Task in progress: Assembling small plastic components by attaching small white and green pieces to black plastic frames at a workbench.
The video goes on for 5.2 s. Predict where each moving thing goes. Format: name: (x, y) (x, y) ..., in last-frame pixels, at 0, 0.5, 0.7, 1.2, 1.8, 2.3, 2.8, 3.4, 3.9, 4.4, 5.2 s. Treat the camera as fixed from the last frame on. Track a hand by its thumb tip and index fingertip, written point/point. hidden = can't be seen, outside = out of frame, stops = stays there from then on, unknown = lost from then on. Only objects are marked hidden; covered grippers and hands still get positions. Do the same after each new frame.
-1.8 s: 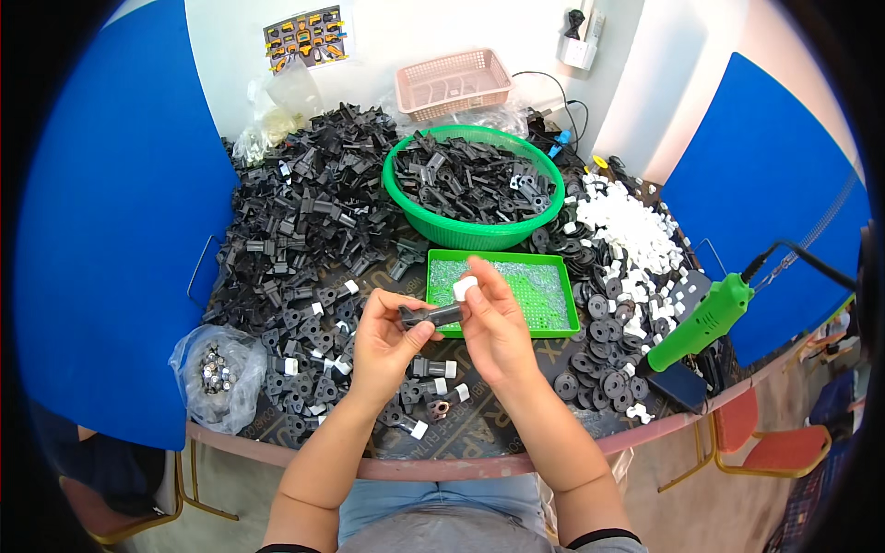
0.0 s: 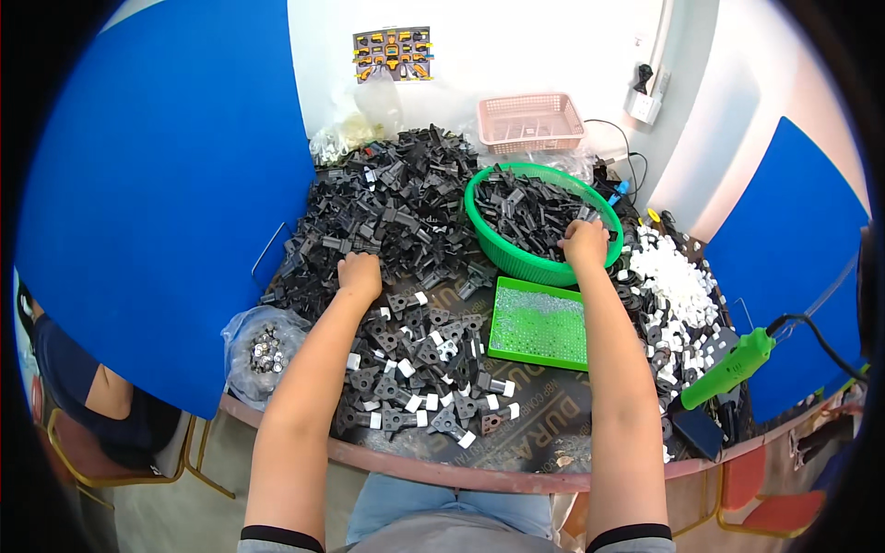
black plastic frame: hidden (475, 282) (495, 320) (479, 332) (490, 311) (492, 320) (492, 334) (489, 324) (477, 316) (488, 335) hidden
black triangular cover plate: hidden hidden hidden hidden (499, 309) (499, 319) (494, 329) (490, 320) (478, 313) (488, 331) hidden
small white cap: hidden hidden hidden hidden hidden hidden hidden hidden (551, 318) (521, 336) hidden
left hand: (372, 279)/(372, 270) (487, 295)/(484, 267) (492, 303)/(506, 293) (485, 313)/(494, 308) (490, 319)/(487, 285) (493, 338)/(492, 295) (484, 333)/(480, 305) (482, 324)/(483, 307) (477, 320)/(475, 299) (495, 342)/(494, 329) (375, 286)/(354, 281)
right hand: (565, 243)/(570, 237) (561, 240)/(578, 226) (565, 240)/(577, 228) (554, 243)/(563, 233) (511, 324)/(513, 315) (511, 334)/(512, 323) (499, 344)/(506, 338) (647, 351)/(649, 345) (548, 325)/(552, 311) (517, 345)/(519, 331) (498, 321)/(504, 320)

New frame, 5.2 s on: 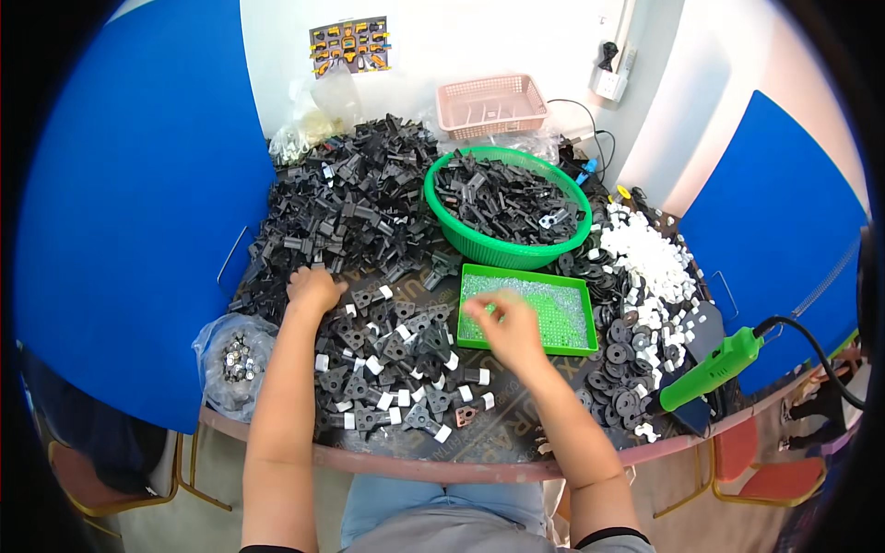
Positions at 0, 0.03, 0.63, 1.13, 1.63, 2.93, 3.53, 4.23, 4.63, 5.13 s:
black plastic frame: hidden hidden (456, 290) (479, 326) (460, 322) (454, 318) (451, 325) (442, 316) (446, 320) (454, 327)
black triangular cover plate: hidden hidden hidden hidden (472, 310) (452, 310) (452, 321) (443, 312) (446, 316) (455, 324)
small white cap: hidden hidden hidden hidden hidden hidden hidden hidden (524, 303) (487, 331)
left hand: (349, 282)/(328, 278) (346, 285)/(327, 279) (464, 301)/(460, 271) (469, 330)/(481, 308) (460, 317)/(468, 293) (465, 324)/(462, 295) (456, 323)/(458, 303) (456, 314)/(451, 298) (456, 315)/(457, 302) (460, 322)/(458, 309)
right hand: (473, 311)/(480, 309) (485, 288)/(491, 286) (538, 229)/(546, 216) (520, 203)/(521, 198) (484, 315)/(474, 302) (479, 330)/(476, 311) (485, 328)/(486, 322) (649, 351)/(658, 342) (541, 310)/(537, 292) (486, 334)/(484, 320)

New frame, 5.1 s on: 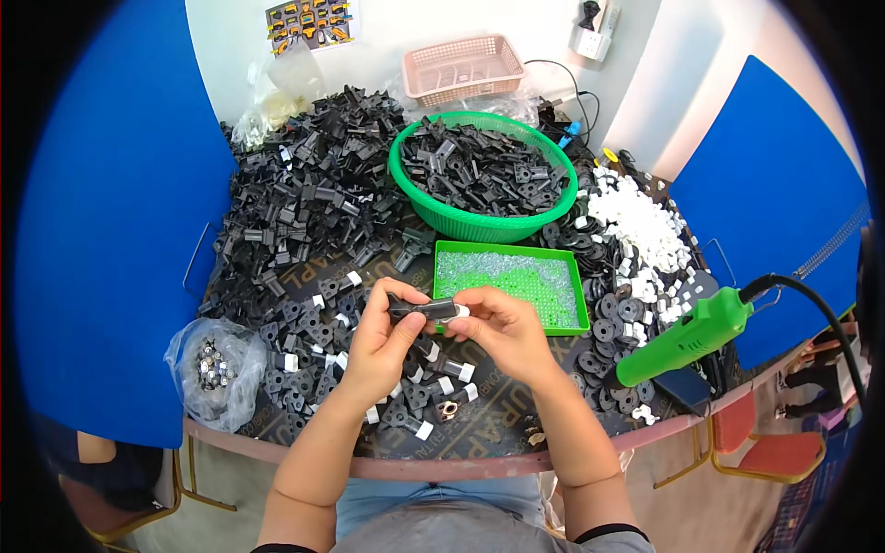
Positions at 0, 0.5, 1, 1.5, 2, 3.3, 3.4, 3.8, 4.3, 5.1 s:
black plastic frame: (425, 311) (422, 321) (410, 350) (423, 326) hidden hidden hidden hidden hidden hidden
black triangular cover plate: (425, 307) (422, 317) (409, 346) (422, 323) hidden hidden hidden hidden hidden hidden
small white cap: (460, 311) (455, 317) (442, 343) (440, 345) hidden hidden hidden hidden hidden hidden
black plastic frame: hidden hidden hidden hidden (383, 263) (423, 311) (427, 316) (409, 308) (404, 300) (417, 308)
black triangular cover plate: hidden hidden hidden hidden hidden (424, 306) (427, 310) (410, 304) (405, 296) (418, 304)
left hand: (422, 314)/(418, 299) (426, 324)/(423, 311) (348, 286)/(338, 270) (282, 271)/(274, 261) (376, 260)/(381, 217) (413, 314)/(407, 285) (418, 321)/(411, 294) (402, 314)/(386, 294) (388, 301)/(380, 283) (404, 304)/(401, 285)
right hand: (454, 323)/(451, 307) (453, 321)/(452, 311) (432, 350)/(430, 346) (509, 193)/(517, 186) (524, 187)/(528, 182) (442, 326)/(447, 299) (444, 324)/(449, 309) (495, 287)/(500, 283) (635, 329)/(642, 321) (636, 317)/(644, 318)

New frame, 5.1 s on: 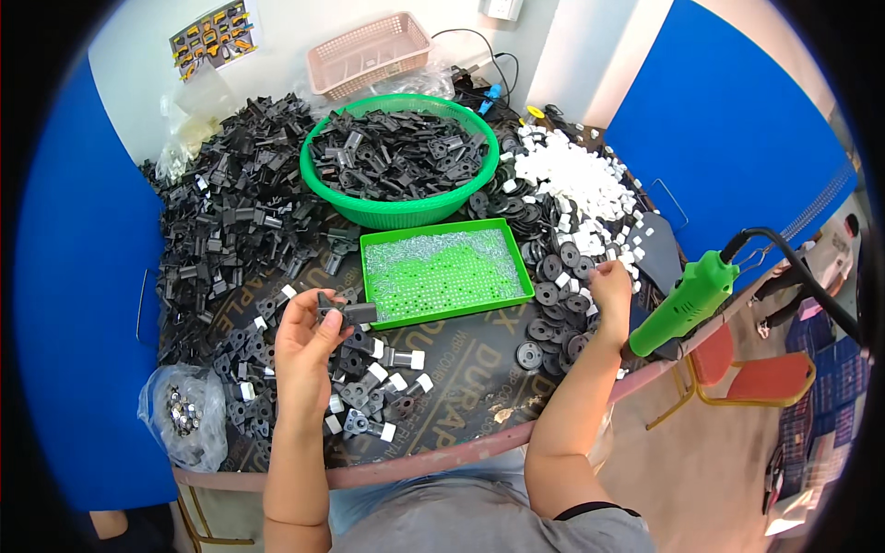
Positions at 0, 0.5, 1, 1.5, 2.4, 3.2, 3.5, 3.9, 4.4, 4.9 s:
black plastic frame: (346, 312) (359, 317) (379, 326) (351, 314) (365, 339) hidden hidden hidden hidden hidden
black triangular cover plate: (346, 308) (358, 313) (378, 322) (350, 310) (364, 335) hidden hidden hidden hidden hidden
small white cap: hidden hidden (415, 287) (391, 310) (399, 329) (255, 321) hidden hidden hidden hidden
black plastic frame: hidden hidden hidden hidden hidden hidden hidden hidden (272, 280) (347, 312)
left hand: (332, 312)/(325, 292) (354, 321)/(341, 302) (372, 322)/(375, 311) (352, 316)/(350, 305) (365, 347)/(357, 329) (256, 349)/(258, 331) (220, 298)/(214, 288) (225, 286)/(221, 282) (272, 277)/(272, 261) (345, 333)/(340, 284)
right hand: (585, 271)/(594, 270) (571, 284)/(581, 279) (426, 287)/(418, 272) (399, 309)/(390, 300) (397, 333)/(389, 314) (558, 275)/(561, 269) (572, 271)/(569, 264) (556, 233)/(553, 226) (452, 204)/(445, 200) (409, 183)/(420, 177)

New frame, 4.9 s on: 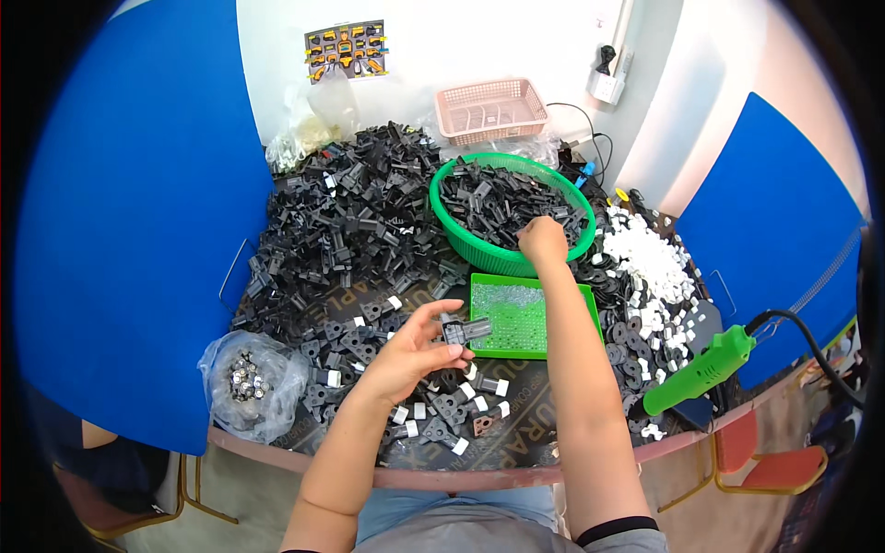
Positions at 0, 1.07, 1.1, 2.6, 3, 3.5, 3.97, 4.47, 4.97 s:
black plastic frame: (466, 330) (482, 358) (484, 359) (474, 346) (472, 336) (473, 340) (473, 349) (456, 329) (468, 342)
black triangular cover plate: hidden (489, 346) (492, 347) (476, 341) (473, 333) (474, 338) (473, 345) (457, 325) (468, 338)
small white cap: hidden hidden hidden hidden (532, 342) (527, 344) (523, 336) (518, 328) (501, 335)
left hand: (462, 347)/(463, 306) (486, 363)/(485, 337) (490, 365)/(490, 342) (462, 344)/(460, 314) (467, 359)/(459, 309) (474, 357)/(466, 323) (460, 353)/(458, 336) (446, 329)/(444, 313) (465, 348)/(462, 331)
right hand: (518, 238)/(527, 235) (500, 335)/(497, 325) (498, 336)/(496, 324) (485, 363)/(489, 334) (502, 342)/(501, 332) (495, 338)/(496, 331) (487, 351)/(493, 343) (510, 331)/(500, 319) (498, 342)/(499, 331)

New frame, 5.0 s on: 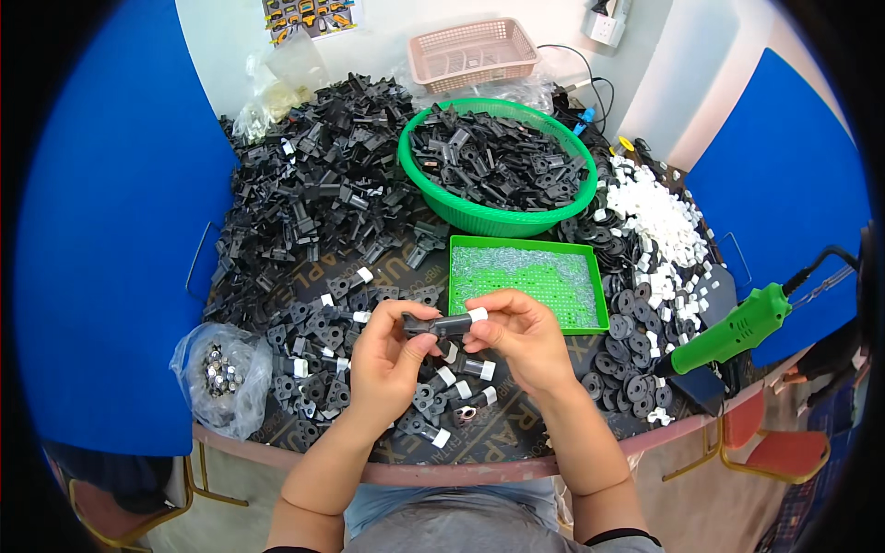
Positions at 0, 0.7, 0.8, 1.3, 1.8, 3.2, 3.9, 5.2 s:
black plastic frame: (437, 326) (432, 385) (435, 374) hidden hidden hidden hidden hidden
black triangular cover plate: (437, 322) (431, 382) (434, 371) hidden hidden hidden hidden hidden
small white cap: (478, 317) (457, 369) (454, 352) hidden hidden hidden hidden hidden
black plastic frame: hidden hidden hidden (324, 236) (406, 279) (419, 317) (443, 323) (429, 299)
black triangular cover plate: hidden hidden hidden hidden hidden (438, 316) (445, 317) (429, 295)
left hand: (433, 334)/(429, 314) (348, 287)/(325, 269) (296, 270)/(260, 263) (335, 246)/(331, 232) (398, 294)/(397, 277) (432, 351)/(422, 268) (437, 335)/(435, 301) (421, 306)/(409, 279)
right hand: (474, 326)/(476, 311) (452, 382)/(454, 362) (456, 355)/(460, 338) (441, 259)/(431, 247) (504, 190)/(513, 169) (463, 333)/(452, 300) (461, 328)/(464, 307) (566, 265)/(566, 245)

